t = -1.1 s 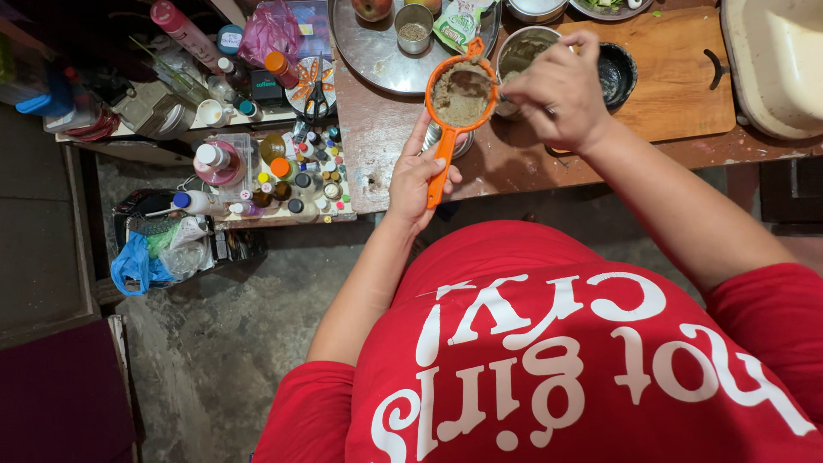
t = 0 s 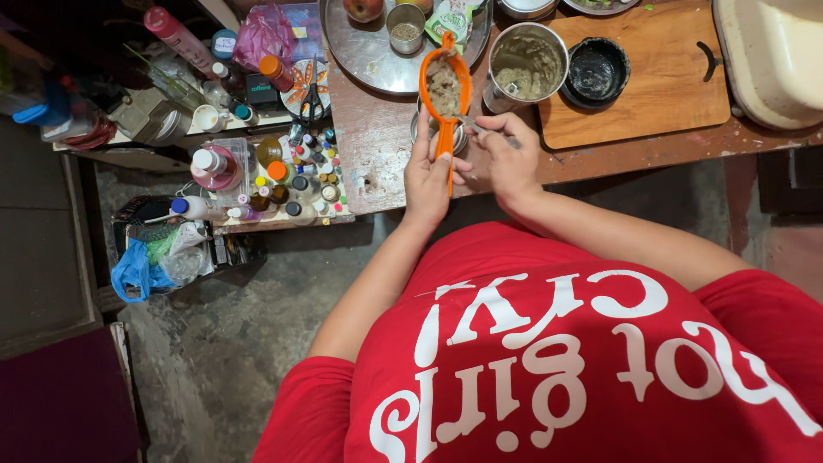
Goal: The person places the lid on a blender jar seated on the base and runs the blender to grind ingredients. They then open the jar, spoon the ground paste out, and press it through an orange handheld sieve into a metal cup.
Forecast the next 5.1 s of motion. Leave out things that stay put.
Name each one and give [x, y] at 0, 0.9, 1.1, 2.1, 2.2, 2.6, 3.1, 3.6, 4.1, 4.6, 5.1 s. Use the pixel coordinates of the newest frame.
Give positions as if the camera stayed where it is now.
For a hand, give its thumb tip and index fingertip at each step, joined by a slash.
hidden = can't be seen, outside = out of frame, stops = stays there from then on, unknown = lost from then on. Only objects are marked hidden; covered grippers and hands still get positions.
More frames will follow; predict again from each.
orange handheld sieve: [445, 98] [435, 93] [435, 96] [489, 69] [510, 64] [599, 47] [564, 36] [579, 41] [580, 44] [572, 41] [439, 92]
metal spoon: [473, 126] [450, 103] [462, 98] [524, 106] [541, 115] [626, 75] [644, 73] [647, 66] [627, 65] [618, 78] [607, 49]
left hand: [447, 154]/[422, 109] [432, 152]/[404, 107] [431, 152]/[404, 107] [477, 138]/[458, 86] [497, 136]/[486, 84] [577, 115]/[559, 62] [570, 92]/[527, 59] [589, 99]/[553, 64] [593, 78]/[575, 74] [571, 83]/[567, 81] [454, 129]/[447, 127]
right hand: [486, 131]/[479, 122] [482, 130]/[467, 115] [493, 122]/[476, 111] [535, 122]/[533, 103] [548, 123]/[543, 105] [658, 94]/[646, 80] [655, 89]/[655, 74] [659, 91]/[659, 71] [656, 68]/[638, 63] [636, 94]/[621, 81] [627, 67]/[614, 56]

